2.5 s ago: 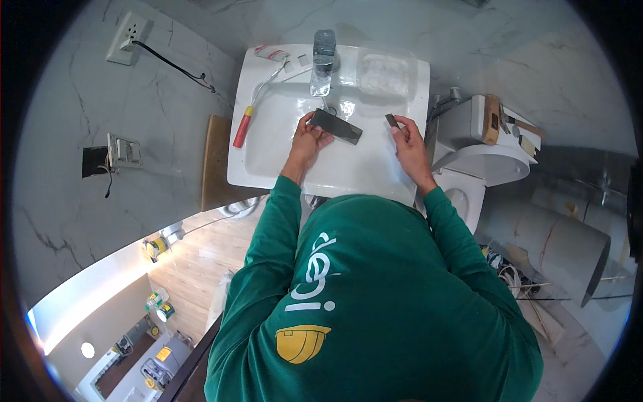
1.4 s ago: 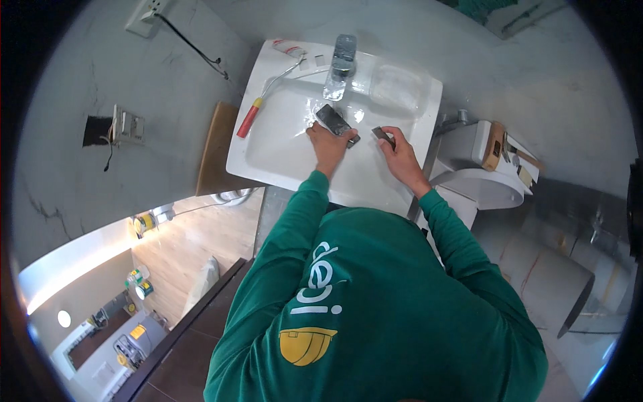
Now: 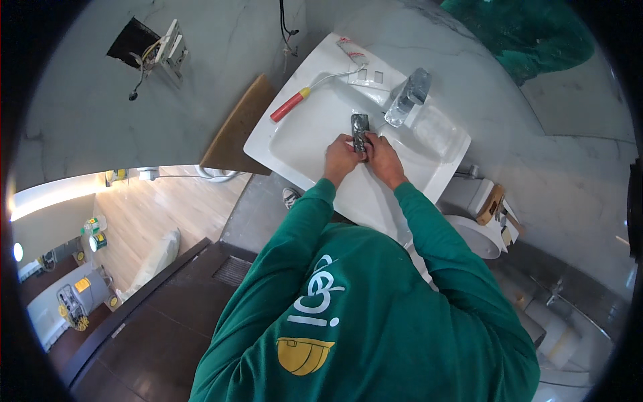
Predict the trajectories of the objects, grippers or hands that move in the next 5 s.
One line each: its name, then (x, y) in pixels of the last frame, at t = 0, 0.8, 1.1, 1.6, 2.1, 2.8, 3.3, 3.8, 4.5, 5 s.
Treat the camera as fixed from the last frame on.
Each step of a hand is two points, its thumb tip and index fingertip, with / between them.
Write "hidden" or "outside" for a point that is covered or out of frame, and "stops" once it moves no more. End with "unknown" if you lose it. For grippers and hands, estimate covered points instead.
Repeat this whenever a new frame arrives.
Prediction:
dark rectangular sharpening stone: (361, 134) (356, 135) (346, 123) (368, 141) (375, 152) (366, 146) (370, 150) (373, 146) stops
left hand: (365, 155)/(352, 141) (362, 152)/(350, 142) (353, 142)/(339, 129) (360, 162)/(361, 142) (372, 165)/(369, 151) (359, 159)/(357, 148) (360, 163)/(352, 155) (366, 160)/(356, 154) stops
right hand: (369, 144)/(369, 135) (362, 141)/(365, 132) (354, 137)/(358, 132) (372, 146)/(377, 142) (380, 155)/(384, 152) (371, 151)/(377, 147) (370, 154)/(376, 152) (378, 143)/(383, 143) (374, 149)/(379, 149) (376, 152)/(381, 151)

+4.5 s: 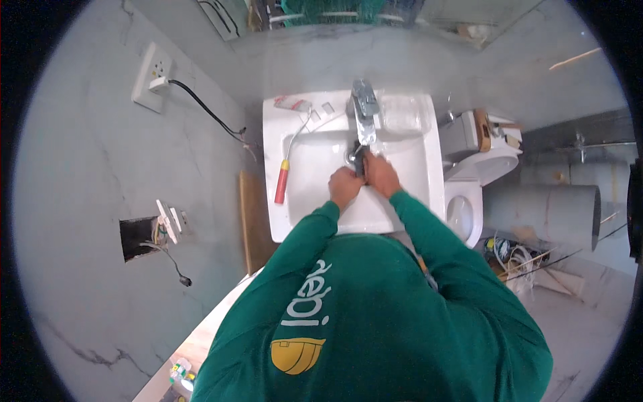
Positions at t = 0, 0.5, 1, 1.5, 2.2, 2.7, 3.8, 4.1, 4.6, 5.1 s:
right hand: (364, 164)/(368, 160) (367, 165)/(371, 160) (367, 166)/(370, 162) (365, 162)/(368, 158) (366, 156)/(369, 153) (367, 170)/(370, 165) (372, 152)/(373, 149) (371, 157)/(374, 155) (370, 170)/(372, 163) (370, 156)/(370, 151)

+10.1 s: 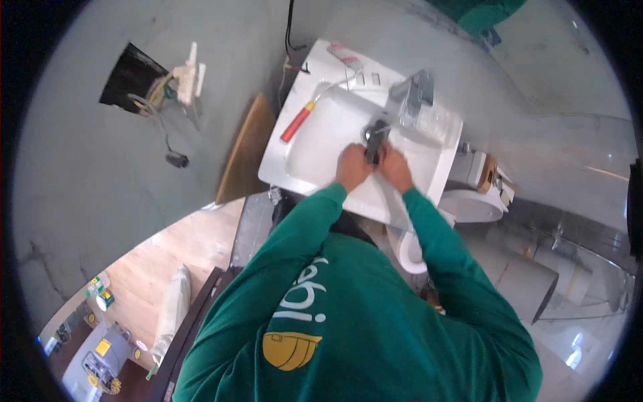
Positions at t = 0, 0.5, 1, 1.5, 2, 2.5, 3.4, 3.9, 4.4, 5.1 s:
small metal blade: hidden hidden hidden hidden (389, 157) (389, 166) (387, 160) (385, 166) (384, 172) (364, 165)
left hand: (371, 164)/(363, 155) (375, 166)/(365, 158) (374, 161)/(363, 156) (371, 165)/(359, 153) (346, 178)/(342, 159) (308, 201)/(324, 171) (302, 200)/(316, 167) (306, 196)/(314, 167) (303, 205)/(310, 178) (309, 153)/(296, 150)
right hand: (379, 149)/(380, 144) (380, 153)/(383, 148) (381, 147)/(382, 143) (383, 136)/(383, 128) (385, 159)/(391, 154) (387, 168)/(394, 164) (384, 164)/(390, 158) (379, 158)/(384, 151) (381, 177)/(391, 174) (355, 175)/(367, 166)

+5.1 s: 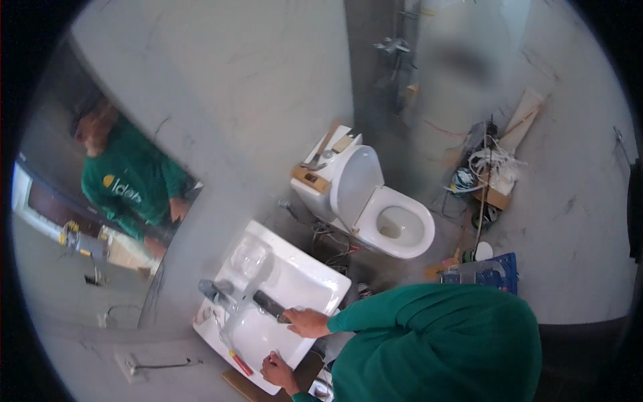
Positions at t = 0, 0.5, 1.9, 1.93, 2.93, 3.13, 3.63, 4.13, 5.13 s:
left hand: (272, 354)/(271, 358) (277, 352)/(272, 352) (286, 307)/(272, 309) (287, 307)/(272, 309) (219, 285)/(218, 288) (220, 286)/(218, 288) (218, 286)/(217, 287) (217, 287)/(217, 288) (291, 307)/(286, 314)
right hand: (291, 328)/(287, 314) (291, 317)/(289, 324) (282, 303)/(272, 299) (282, 303)/(273, 299) (278, 300)/(275, 299) (278, 300)/(275, 299) (277, 300)/(275, 299) (277, 300)/(276, 299) (273, 298)/(269, 293)

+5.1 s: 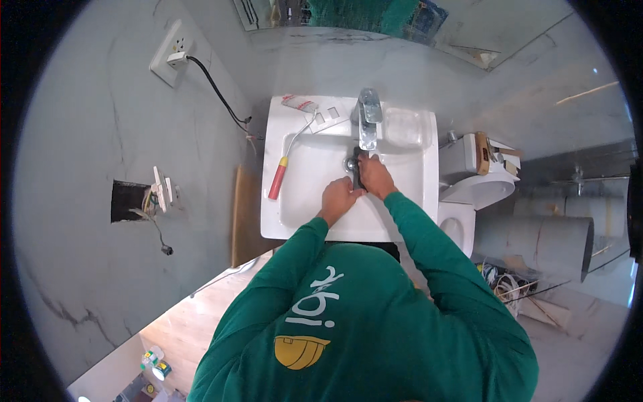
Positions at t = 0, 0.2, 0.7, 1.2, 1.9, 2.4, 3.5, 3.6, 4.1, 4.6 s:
right hand: (360, 170)/(360, 163) (358, 189)/(361, 181) (362, 167)/(364, 162) (359, 187)/(360, 179) (359, 184)/(361, 180) (357, 162)/(361, 161) (361, 188)/(362, 180) (360, 189)/(361, 181) (363, 168)/(364, 162) (365, 181)/(366, 178)

